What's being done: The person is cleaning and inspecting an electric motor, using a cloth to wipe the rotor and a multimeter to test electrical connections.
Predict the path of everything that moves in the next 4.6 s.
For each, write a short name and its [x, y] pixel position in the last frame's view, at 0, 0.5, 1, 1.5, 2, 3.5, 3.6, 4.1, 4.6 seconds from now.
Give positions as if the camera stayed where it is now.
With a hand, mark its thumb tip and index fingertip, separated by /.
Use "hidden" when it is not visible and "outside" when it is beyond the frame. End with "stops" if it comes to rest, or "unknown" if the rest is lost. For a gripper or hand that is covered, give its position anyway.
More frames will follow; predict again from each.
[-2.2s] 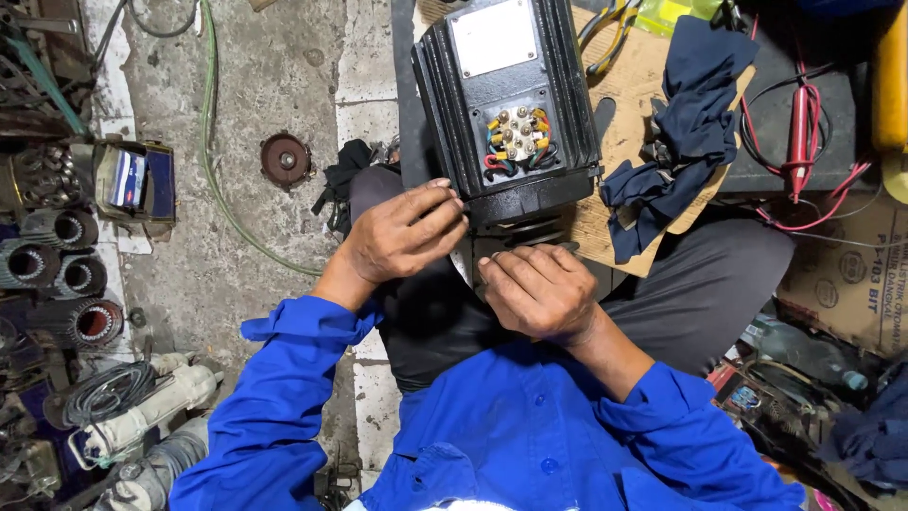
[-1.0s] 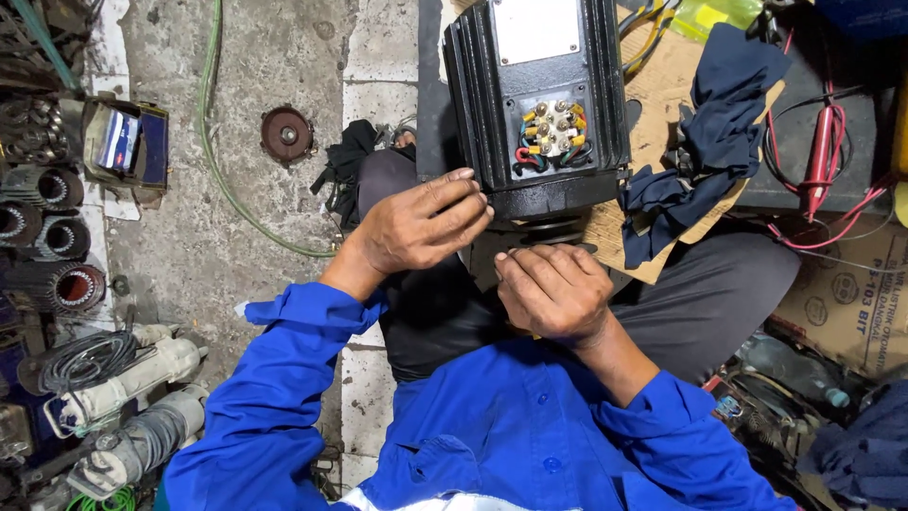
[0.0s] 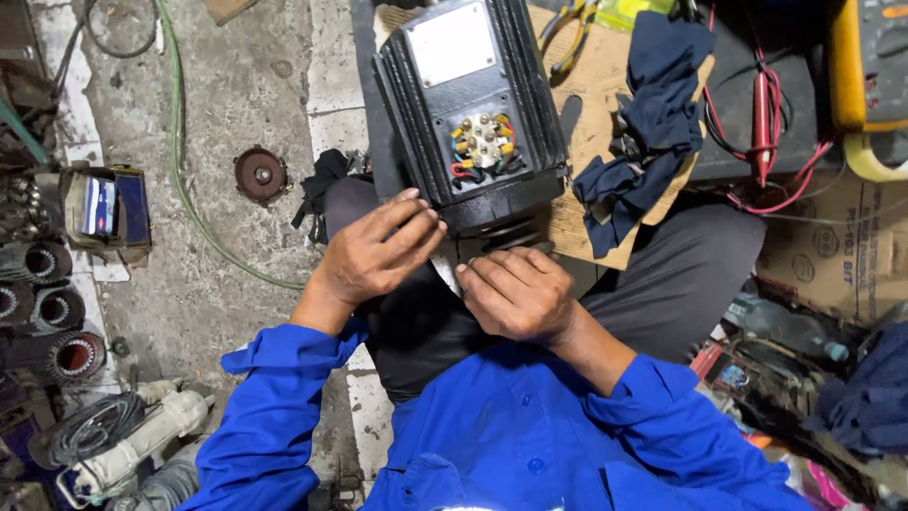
black electric motor with pulley: [470, 114] [472, 114] [471, 116] [473, 112] [469, 112] [507, 116] [513, 108] [467, 117] [462, 116]
dark blue cloth: [647, 128] [647, 128] [647, 128] [647, 128] [647, 128] [647, 128] [647, 128] [635, 126] outside
left hand: [436, 228]/[442, 229] [429, 234]/[431, 229] [434, 227]/[434, 230] [440, 223]/[440, 230] [460, 279]/[462, 283] [526, 291]/[532, 261] [526, 288]/[534, 261] [503, 283]/[502, 278] [497, 286]/[508, 270]
right hand: [465, 273]/[465, 272] [470, 280]/[469, 273] [467, 279]/[464, 275] [574, 189]/[590, 183] [571, 174]/[579, 185] [602, 184]/[604, 199] [609, 183]/[608, 197] [651, 123]/[659, 111] outside

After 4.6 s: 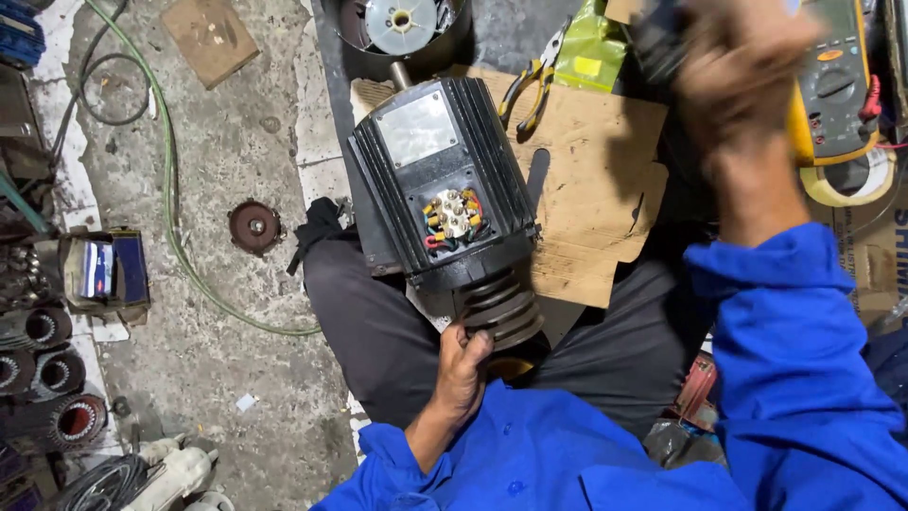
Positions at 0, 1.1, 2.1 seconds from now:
dark blue cloth: [664, 43] [575, 108] [671, 127]
left hand: [485, 339]/[496, 320] [485, 342]/[503, 294] [476, 329]/[499, 305]
right hand: [689, 11]/[690, 49] [540, 164]/[548, 125] [748, 255]/[765, 232]

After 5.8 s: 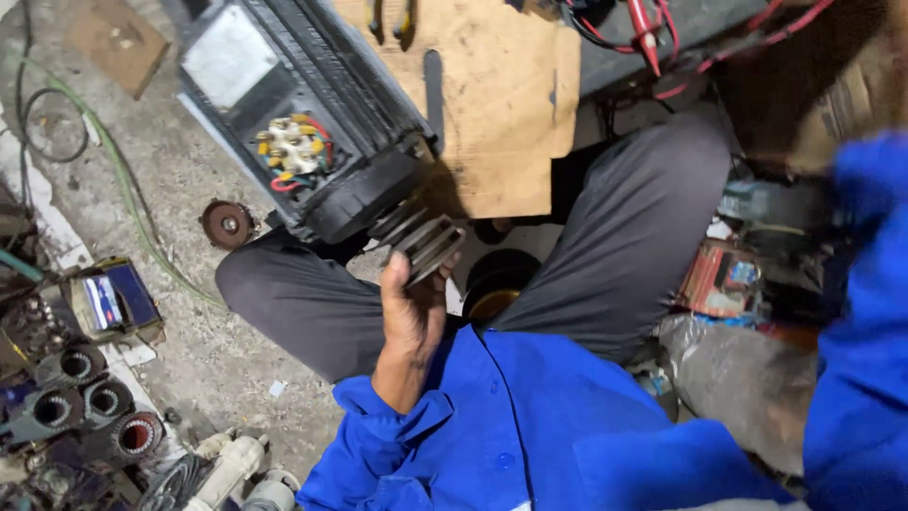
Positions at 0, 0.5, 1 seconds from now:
right hand: [825, 184]/[821, 203] [521, 110]/[538, 64] outside

